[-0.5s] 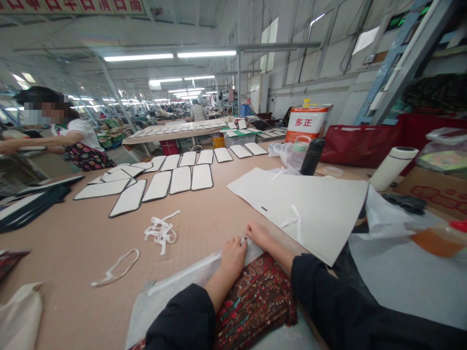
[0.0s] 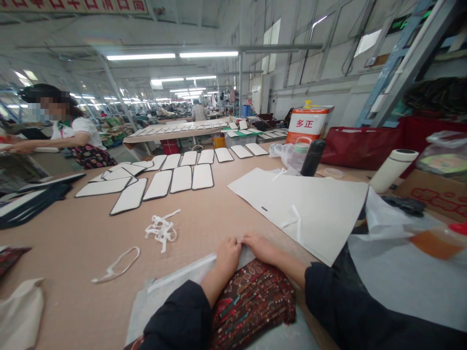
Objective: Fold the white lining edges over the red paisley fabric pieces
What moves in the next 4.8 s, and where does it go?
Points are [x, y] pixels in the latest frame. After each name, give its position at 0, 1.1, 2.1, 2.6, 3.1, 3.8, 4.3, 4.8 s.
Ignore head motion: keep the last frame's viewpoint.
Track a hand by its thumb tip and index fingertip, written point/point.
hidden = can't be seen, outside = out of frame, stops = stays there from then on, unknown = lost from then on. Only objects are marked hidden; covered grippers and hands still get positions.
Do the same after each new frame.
white-lined red paisley fabric piece: [200, 273] [205, 280] [203, 283] [204, 284] [204, 284] [202, 286] [198, 290] [196, 290]
left hand: [239, 247]/[241, 248] [194, 265]/[196, 265] [190, 278]/[190, 279] [193, 284]/[196, 277] [195, 277]/[198, 272] [193, 277]/[195, 275] [178, 286]/[177, 290] [162, 293]/[163, 297]
right hand: [247, 244]/[242, 247] [217, 259]/[217, 259] [206, 268]/[207, 268] [208, 264]/[207, 265] [207, 263]/[209, 266] [206, 271]/[206, 272] [198, 277]/[196, 279] [207, 271]/[204, 277]

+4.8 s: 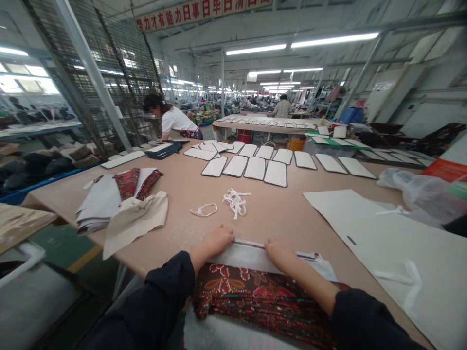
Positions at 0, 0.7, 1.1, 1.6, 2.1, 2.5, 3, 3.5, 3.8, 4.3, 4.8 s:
white-lined red paisley fabric piece: [257, 258] [265, 263] [266, 262] [264, 259] [267, 261] [267, 258] [266, 258] [269, 258] stops
left hand: [232, 242]/[231, 244] [219, 247]/[219, 249] [219, 247]/[219, 248] [218, 248]/[218, 249] [216, 244]/[218, 242] [220, 239]/[219, 240] [219, 235]/[215, 229] [220, 240]/[221, 241] stops
right hand: [270, 250]/[265, 254] [227, 241]/[224, 244] [227, 243]/[223, 246] [250, 253]/[247, 255] [236, 243]/[233, 242] [232, 247]/[228, 245] [229, 236]/[221, 230] [226, 234]/[221, 235] [224, 234]/[221, 236] [228, 231]/[224, 231] [225, 236]/[223, 241]

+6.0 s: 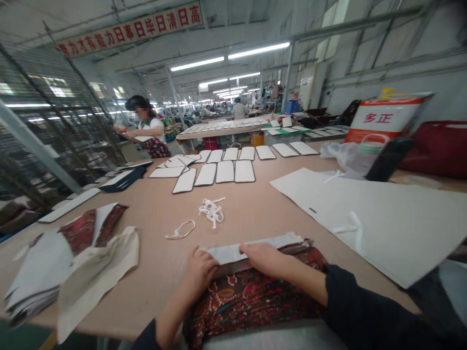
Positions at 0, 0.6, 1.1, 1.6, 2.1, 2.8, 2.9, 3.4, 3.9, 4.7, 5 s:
white tape strip: [182, 230] [182, 230] [182, 230] [182, 230] [176, 236] [262, 228] [282, 221] [307, 213] [287, 214] [299, 243] [303, 243]
white-lined red paisley fabric piece: [252, 253] [255, 254] [256, 257] [248, 259] [250, 261] [250, 261] [258, 260] [258, 257] [264, 275] [264, 268] [269, 261]
left hand: [218, 269]/[222, 270] [246, 254]/[248, 250] [239, 258]/[239, 252] [211, 261]/[211, 262] [181, 249]/[186, 249] [212, 245]/[214, 243] [219, 252]/[221, 250] [223, 251]/[223, 254] [222, 294]/[224, 300] [221, 262]/[227, 261] [250, 254]/[257, 249]
right hand: [253, 261]/[245, 259] [267, 247]/[266, 247] [283, 251]/[278, 246] [218, 246]/[213, 248] [184, 244]/[181, 247] [249, 223]/[246, 217] [268, 216]/[264, 210] [294, 205]/[287, 204] [276, 200]/[270, 199] [313, 265]/[305, 252] [313, 256]/[315, 262]

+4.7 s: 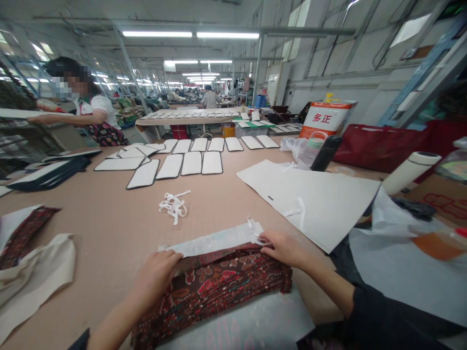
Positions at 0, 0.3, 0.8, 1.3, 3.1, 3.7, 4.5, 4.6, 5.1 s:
white tape strip: [254, 231] [258, 230] [263, 222] [264, 222] [267, 228] [247, 220] [209, 242] stops
white-lined red paisley fabric piece: [221, 261] [227, 253] [213, 253] [209, 252] [227, 255] [225, 276] [220, 280] stops
left hand: [176, 264]/[184, 261] [208, 249]/[216, 243] [254, 241]/[251, 245] [258, 236]/[259, 237] [205, 253]/[209, 249] [199, 317]/[200, 316] [163, 259]/[164, 259] [160, 258]/[162, 258] [159, 261]/[162, 257]
right hand: [264, 250]/[258, 239] [264, 242]/[266, 246] [269, 236]/[266, 238] [264, 231]/[261, 232] [268, 234]/[266, 238] [234, 212]/[235, 214] [184, 254]/[182, 255] [187, 251]/[187, 253] [191, 247]/[195, 253]

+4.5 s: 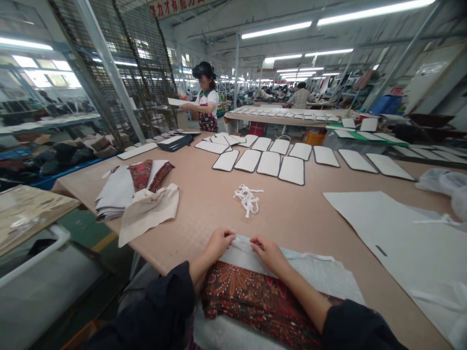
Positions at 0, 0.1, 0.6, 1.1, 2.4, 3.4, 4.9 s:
left hand: [235, 237]/[235, 238] [231, 235]/[233, 236] [229, 236]/[231, 234] [230, 236]/[231, 233] [242, 250]/[250, 242] [255, 249]/[266, 244] [282, 256]/[287, 252]
right hand: [253, 245]/[250, 244] [257, 244]/[254, 245] [260, 242]/[261, 249] [261, 244]/[261, 249] [262, 243]/[262, 247] [299, 252]/[298, 258] [345, 264]/[343, 267]

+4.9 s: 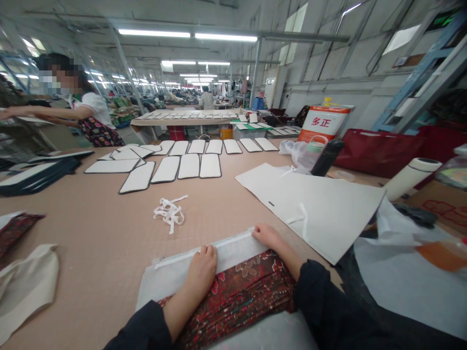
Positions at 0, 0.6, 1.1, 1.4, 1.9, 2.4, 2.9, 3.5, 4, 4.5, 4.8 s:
white tape strip: [204, 249] [204, 247] [211, 251] [210, 253] [215, 250] [219, 244] [207, 243] stops
white-lined red paisley fabric piece: [216, 261] [216, 261] [216, 261] [214, 267] [218, 263] [219, 258] [209, 253] stops
left hand: [210, 260]/[215, 252] [211, 260]/[215, 253] [198, 271]/[201, 269] [166, 287]/[172, 277] [169, 282]/[176, 272] [184, 261]/[192, 255] [248, 232]/[246, 234] [251, 233]/[251, 234] stops
right hand: [256, 233]/[256, 236] [258, 235]/[260, 238] [236, 256]/[229, 255] [255, 249]/[245, 248] [257, 246]/[249, 247] [262, 239]/[259, 240] [261, 234]/[260, 235] [255, 229]/[251, 222] [257, 228]/[254, 223] [255, 226]/[255, 229] [255, 226]/[254, 228]

